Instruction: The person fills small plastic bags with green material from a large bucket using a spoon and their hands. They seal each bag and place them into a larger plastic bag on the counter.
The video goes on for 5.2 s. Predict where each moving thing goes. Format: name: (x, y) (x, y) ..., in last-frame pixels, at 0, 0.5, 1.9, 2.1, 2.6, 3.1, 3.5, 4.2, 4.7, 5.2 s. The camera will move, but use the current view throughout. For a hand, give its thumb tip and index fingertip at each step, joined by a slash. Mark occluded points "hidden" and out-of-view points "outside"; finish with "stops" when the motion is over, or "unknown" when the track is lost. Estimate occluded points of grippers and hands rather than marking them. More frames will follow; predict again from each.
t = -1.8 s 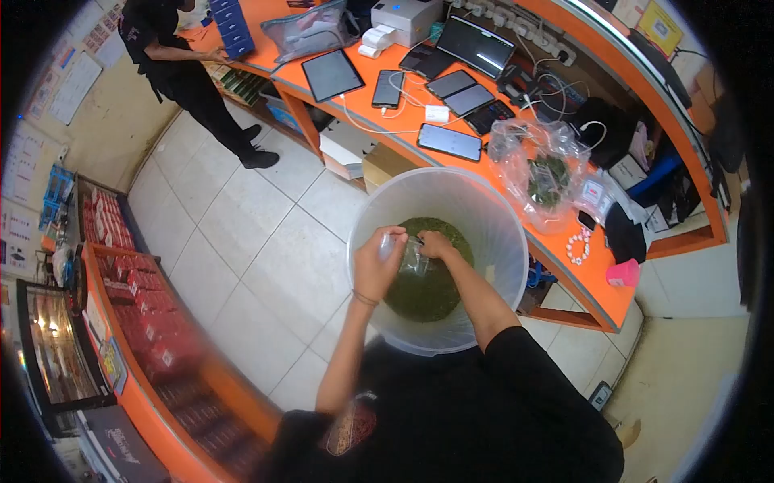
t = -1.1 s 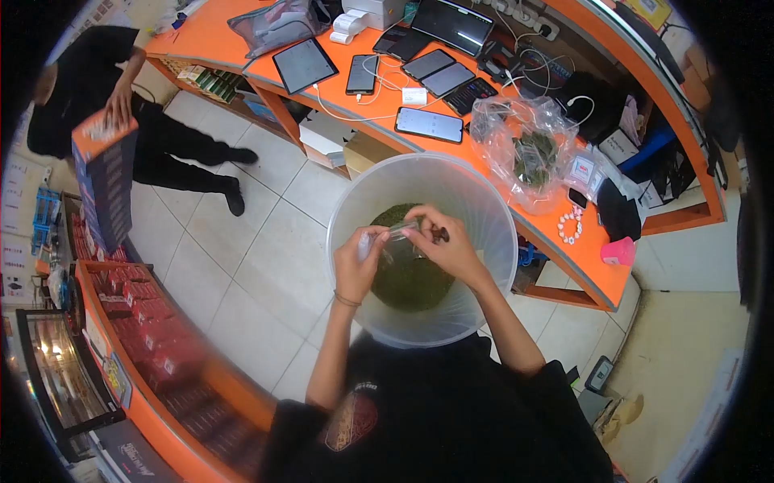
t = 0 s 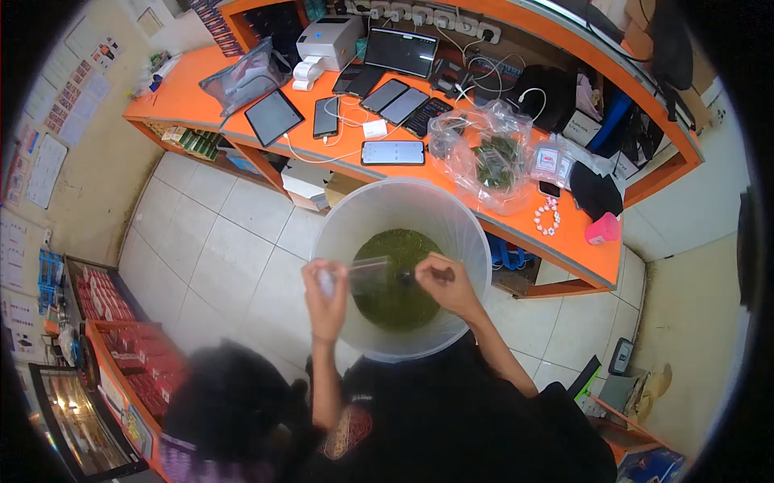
black long-handled spoon: (426, 277) (415, 284) (426, 276) (423, 277) (417, 282) (401, 270) (421, 267) (360, 238) (381, 280) (429, 235)
bunch of empty small plastic bags: (327, 281) (416, 164) (370, 273) (370, 275) (393, 286) (369, 275) (374, 285) (323, 272) (312, 274) (331, 271)
small clear zip bag: (368, 275) (455, 156) hidden hidden hidden hidden hidden hidden hidden hidden
small clear zip bag: hidden hidden (386, 262) (379, 252) (392, 268) (386, 253) (390, 270) (334, 255) (324, 256) (341, 259)
left hand: (346, 269)/(331, 259) (441, 159)/(419, 137) (391, 265)/(389, 267) (390, 268)/(386, 265) (401, 284)/(392, 276) (378, 267)/(371, 272) (395, 282)/(385, 247) (342, 261)/(307, 233) (335, 257)/(306, 234) (355, 257)/(321, 233)
right hand: (416, 276)/(416, 274) (414, 285)/(417, 282) (404, 263)/(404, 262) (403, 261)/(408, 262) (402, 275)/(410, 277) (395, 273)/(397, 254) (404, 264)/(404, 247) (352, 235)/(358, 240) (377, 265)/(378, 282) (453, 209)/(441, 221)

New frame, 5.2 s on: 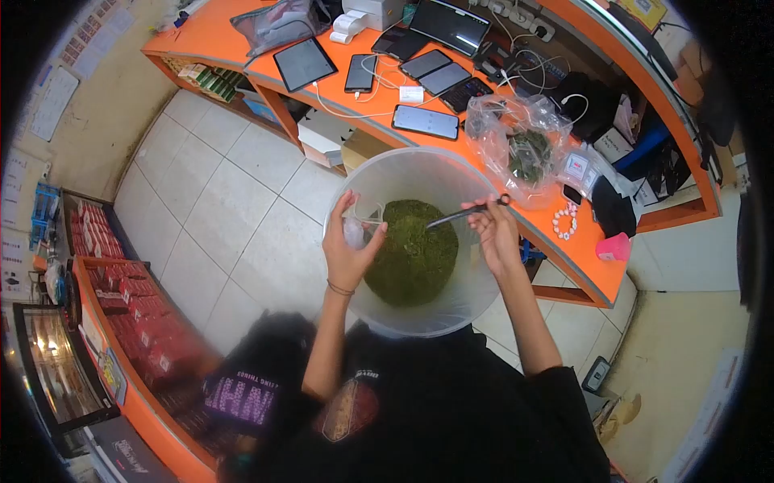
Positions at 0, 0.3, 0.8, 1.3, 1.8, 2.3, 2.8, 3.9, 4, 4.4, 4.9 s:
black long-handled spoon: (461, 214) (450, 226) (442, 286) (429, 245) (439, 241) (436, 245) (449, 252) (457, 242) (456, 244) (451, 251) (442, 252)
bunch of empty small plastic bags: (353, 232) (370, 233) (373, 233) (389, 244) (357, 232) (364, 236) (359, 230) (385, 253) (366, 222) (391, 236) (401, 246)
small clear zip bag: (366, 221) (385, 224) (386, 224) (408, 231) (397, 231) (398, 240) (398, 237) hidden hidden hidden hidden
left hand: (382, 221)/(349, 189) (394, 232)/(358, 191) (396, 233)/(361, 189) (405, 247)/(400, 219) (379, 217)/(381, 214) (387, 225)/(387, 222) (381, 219)/(378, 221) (400, 234)/(406, 214) (380, 215)/(381, 205) (416, 232)/(410, 233) (420, 242)/(413, 239)
right hand: (491, 193)/(475, 202) (478, 228)/(463, 222) (442, 288)/(434, 287) (412, 242)/(408, 224) (415, 231)/(413, 234) (412, 234)/(413, 233) (436, 255)/(439, 253) (435, 229)/(431, 231) (444, 226)/(440, 227) (429, 236)/(431, 236) (422, 241)/(422, 238)

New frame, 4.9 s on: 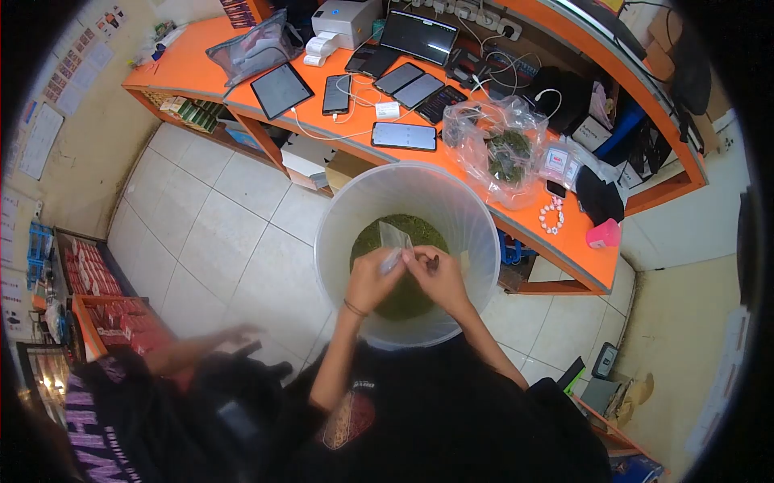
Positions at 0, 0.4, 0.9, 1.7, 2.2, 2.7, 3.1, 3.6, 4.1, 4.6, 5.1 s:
black long-handled spoon: (431, 262) (420, 269) (419, 263) (394, 229) (357, 294) (413, 257) (438, 223) (419, 248) (419, 264) (427, 257) (428, 254)
bunch of empty small plastic bags: (389, 261) (397, 267) (367, 255) (341, 251) (318, 247) (321, 245) (362, 250) (361, 250) (373, 264) (384, 265) (354, 254)
small clear zip bag: (393, 238) (401, 249) (394, 246) (355, 241) (331, 243) (335, 234) (373, 241) (373, 245) (382, 266) (402, 257) (391, 251)
left hand: (407, 255)/(401, 253) (405, 262)/(397, 258) (386, 248)/(380, 238) (365, 241)/(339, 217) (349, 233)/(312, 210) (353, 236)/(318, 215) (385, 251)/(352, 208) (389, 255)/(344, 204) (381, 274)/(373, 248) (398, 264)/(389, 236) (376, 248)/(380, 244)
right hand: (410, 254)/(409, 251) (409, 264)/(417, 264) (411, 251)/(420, 252) (388, 218)/(390, 232) (360, 297)/(359, 299) (428, 224)/(421, 235) (472, 214)/(458, 214) (421, 271)/(423, 259) (410, 268)/(414, 269) (408, 247)/(412, 257) (405, 250)/(407, 251)

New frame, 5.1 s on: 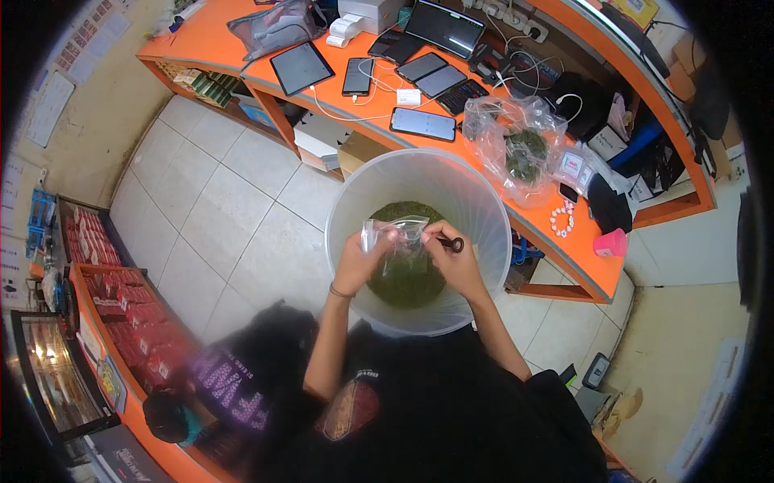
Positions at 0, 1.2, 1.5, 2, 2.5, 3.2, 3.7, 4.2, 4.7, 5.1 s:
black long-handled spoon: (444, 242) (436, 252) (441, 268) (449, 270) (451, 241) (456, 250) (445, 255) (438, 250) (438, 238) (380, 211)
bunch of empty small plastic bags: (369, 235) (385, 246) (379, 232) (468, 168) (416, 256) (400, 240) (417, 250) (403, 244) (400, 252) (339, 230)
small clear zip bag: (406, 235) (413, 248) (411, 252) (495, 165) hidden hidden hidden hidden hidden hidden
small clear zip bag: hidden hidden hidden hidden (419, 224) (414, 222) (422, 234) (418, 222) (403, 229) (355, 218)
left hand: (392, 230)/(396, 227) (408, 238)/(404, 239) (393, 234)/(385, 229) (486, 171)/(481, 144) (425, 226)/(431, 206) (422, 237)/(419, 235) (430, 247)/(419, 242) (418, 235)/(408, 241) (417, 255)/(413, 212) (373, 219)/(340, 191)
right hand: (421, 236)/(423, 237) (422, 247)/(424, 244) (431, 265)/(434, 264) (439, 266)/(441, 262) (433, 236)/(431, 236) (439, 237)/(438, 236) (437, 244)/(437, 247) (422, 244)/(433, 231) (419, 233)/(428, 219) (378, 206)/(380, 207)

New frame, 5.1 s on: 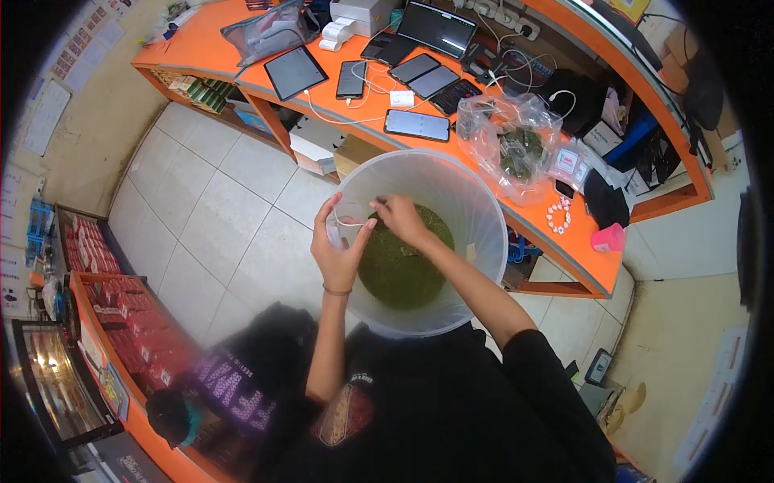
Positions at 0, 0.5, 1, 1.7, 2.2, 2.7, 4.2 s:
black long-handled spoon: (376, 213) (372, 236) (389, 240) (417, 247) (474, 215) (414, 250) (421, 228)
bunch of empty small plastic bags: (335, 232) (326, 230) (327, 229) (331, 229) (366, 230) (367, 233) (366, 239)
small clear zip bag: (351, 220) (339, 215) (340, 214) (343, 216) (380, 223) (383, 229) (401, 241)
left hand: (368, 221)/(334, 193) (361, 214)/(318, 190) (361, 214)/(320, 190) (366, 216)/(325, 190) (394, 231)/(365, 197) (399, 239)/(357, 190) (389, 230)/(391, 230)
right hand: (373, 207)/(375, 209) (362, 228)/(360, 226) (366, 235)/(361, 233) (432, 216)/(426, 220) (508, 211)/(501, 209) (426, 279)/(424, 270) (416, 236)/(418, 237)

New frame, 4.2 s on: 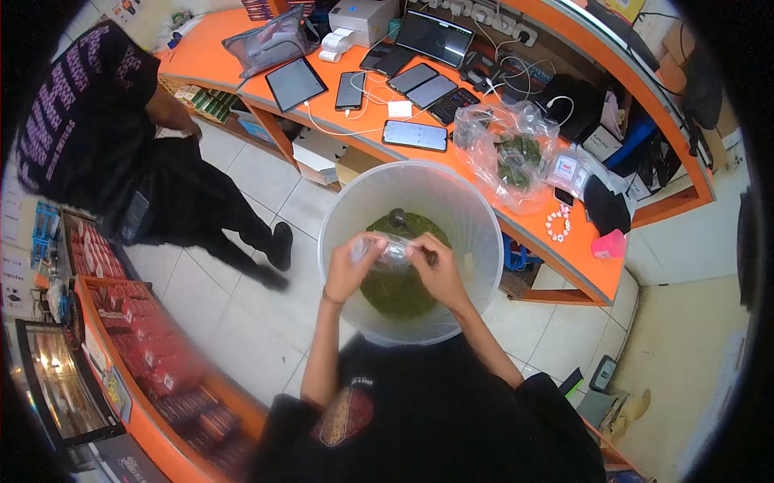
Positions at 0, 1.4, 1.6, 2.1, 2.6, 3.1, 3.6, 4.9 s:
black long-handled spoon: (414, 239) (447, 255) (440, 258) (446, 260) (439, 260) (434, 245) (424, 252) (413, 268)
bunch of empty small plastic bags: (360, 250) (409, 245) (402, 256) (389, 250) (391, 254) (399, 255) (383, 264) (324, 244)
small clear zip bag: hidden hidden (405, 237) (409, 234) (399, 238) (399, 239) (395, 253) (338, 233)
left hand: (382, 241)/(384, 241) (422, 217)/(429, 202) (414, 238)/(421, 219) (413, 249)/(412, 241) (412, 253)/(408, 254) (406, 257)/(394, 252) (402, 268)/(398, 226) (359, 236)/(325, 210)
right hand: (408, 247)/(411, 248) (422, 248)/(430, 241) (417, 246)/(415, 245) (428, 243)/(426, 241) (422, 248)/(425, 249) (416, 255)/(424, 251) (407, 248)/(414, 232) (426, 230)/(419, 242)

